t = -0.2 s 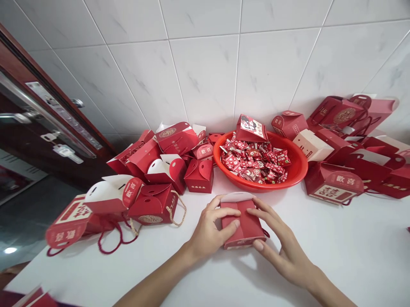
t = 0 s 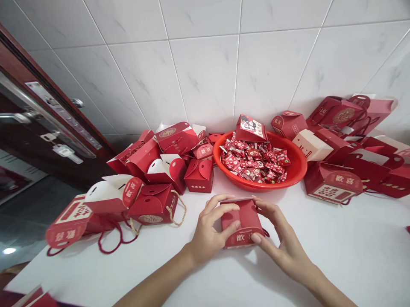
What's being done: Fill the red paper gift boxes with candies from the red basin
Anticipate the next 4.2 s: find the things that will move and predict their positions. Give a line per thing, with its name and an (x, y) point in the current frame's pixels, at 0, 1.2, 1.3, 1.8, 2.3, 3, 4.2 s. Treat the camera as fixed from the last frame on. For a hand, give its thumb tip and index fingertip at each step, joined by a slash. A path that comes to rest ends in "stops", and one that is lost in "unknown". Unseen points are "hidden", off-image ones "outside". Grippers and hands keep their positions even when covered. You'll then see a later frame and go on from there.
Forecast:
left hand: (237, 220)/(239, 210) (240, 223)/(242, 208) (239, 223)/(242, 208) (239, 221)/(240, 206) (245, 220)/(243, 210) (236, 222)/(240, 197) (221, 220)/(229, 204)
right hand: (252, 231)/(253, 203) (251, 223)/(248, 200) (250, 223)/(247, 200) (254, 222)/(255, 198) (248, 235)/(246, 213) (272, 219)/(266, 202) (312, 221)/(294, 212)

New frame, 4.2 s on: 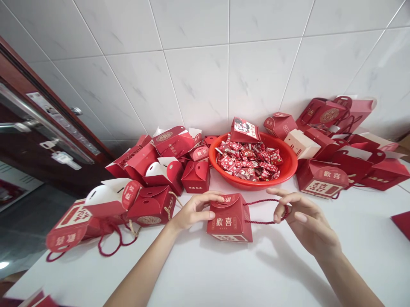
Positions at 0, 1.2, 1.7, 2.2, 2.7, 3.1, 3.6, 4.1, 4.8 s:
red gift box with cord handle: (229, 218) (237, 219) (240, 220) (242, 217) (246, 216) (246, 216) (247, 222) stops
left hand: (217, 217)/(224, 202) (229, 219)/(237, 203) (235, 222)/(240, 206) (226, 208)/(238, 199) (230, 217)/(233, 200) (236, 215)/(233, 198) (228, 210)/(228, 188) (227, 209)/(233, 206) (258, 259)/(251, 215)
right hand: (296, 211)/(282, 205) (288, 202)/(283, 194) (267, 213)/(264, 195) (258, 221)/(258, 195) (263, 207)/(258, 193) (265, 207)/(258, 195) (260, 215)/(255, 199) (261, 210)/(254, 200) (258, 213)/(257, 199)

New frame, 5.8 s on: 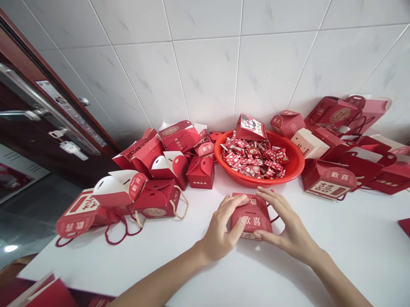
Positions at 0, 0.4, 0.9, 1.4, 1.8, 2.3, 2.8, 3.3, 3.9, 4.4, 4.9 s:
red gift box with cord handle: (251, 217) (252, 217) (252, 213) (362, 235) (406, 232) (380, 228) stops
red gift box with cord handle: (328, 180) (328, 180) (328, 180) (328, 180) (328, 180) (328, 180) (330, 179) (268, 216) (234, 207) (228, 204) (225, 208)
left hand: (244, 218)/(248, 197) (244, 218)/(245, 195) (237, 210)/(236, 191) (238, 208)/(236, 199) (239, 210)/(238, 203) (239, 208)/(240, 205) (236, 205)/(236, 205) (237, 207)/(240, 201) (232, 208)/(237, 199) (229, 210)/(234, 208) (213, 209)/(223, 199)
right hand: (252, 231)/(256, 194) (283, 198)/(285, 186) (259, 225)/(249, 200) (364, 226)/(369, 223) outside outside (341, 173)/(344, 177) (283, 214)/(280, 218) (235, 228)/(227, 229) (235, 231)/(230, 229) (237, 226)/(235, 234)

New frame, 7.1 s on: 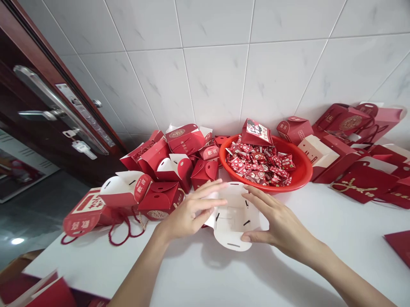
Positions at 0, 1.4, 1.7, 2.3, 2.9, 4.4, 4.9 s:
left hand: (214, 208)/(231, 203) (232, 249)/(232, 201) (232, 248)/(231, 200) (237, 226)/(236, 186) (232, 207)/(234, 187) (255, 186)/(261, 182) (251, 186)/(257, 181)
right hand: (241, 235)/(237, 192) (239, 235)/(240, 204) (238, 236)/(238, 203) (243, 232)/(244, 199) (269, 166)/(265, 163) (278, 164)/(274, 160) (277, 166)/(273, 161)

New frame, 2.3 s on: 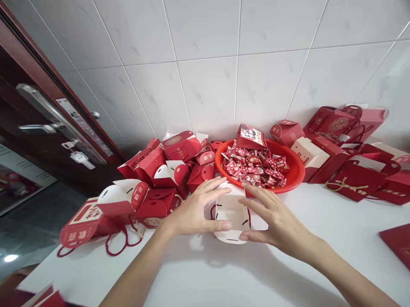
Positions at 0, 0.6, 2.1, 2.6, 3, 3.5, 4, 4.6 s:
handful of red wrapped candies: hidden hidden hidden hidden hidden hidden (251, 163) (250, 151)
left hand: (232, 229)/(231, 190) (226, 211)/(229, 191) (250, 189)/(257, 185) (247, 189)/(253, 184) (245, 186)/(248, 185) (246, 185)/(247, 185) (246, 168)/(249, 173) (250, 151)/(249, 153)
right hand: (238, 235)/(239, 202) (262, 169)/(258, 166) (273, 167)/(269, 162) (271, 168)/(268, 163) (270, 169)/(267, 163) (269, 170)/(266, 165) (267, 170)/(266, 162) (253, 152)/(255, 151)

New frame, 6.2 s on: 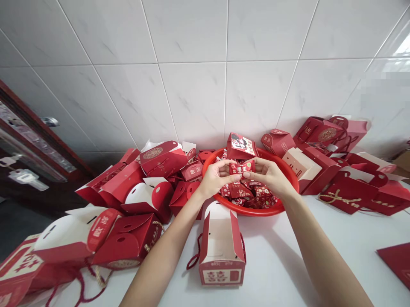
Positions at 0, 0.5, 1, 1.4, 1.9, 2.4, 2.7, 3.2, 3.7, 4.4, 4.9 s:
handful of red wrapped candies: (240, 168) (233, 161) (234, 161) (235, 162) (233, 164) (232, 164) (232, 164) (233, 164) (232, 164) (236, 168) (235, 169)
left hand: (243, 177)/(238, 165) (236, 166)/(228, 155) (233, 165)/(229, 155) (233, 168)/(230, 157) (234, 168)/(226, 164) (234, 167)/(227, 163) (234, 168)/(228, 163) (234, 168)/(229, 160) (235, 168)/(231, 160) (230, 163)/(233, 162) (236, 162)/(234, 181)
right hand: (243, 174)/(244, 170) (250, 198)/(242, 202) (247, 182)/(245, 182) (250, 174)/(253, 172) (248, 180)/(247, 183) (249, 205)/(242, 204) (248, 205)/(232, 197) (241, 201)/(232, 192) (244, 204)/(230, 208) (243, 175)/(253, 172) (244, 172)/(242, 170)

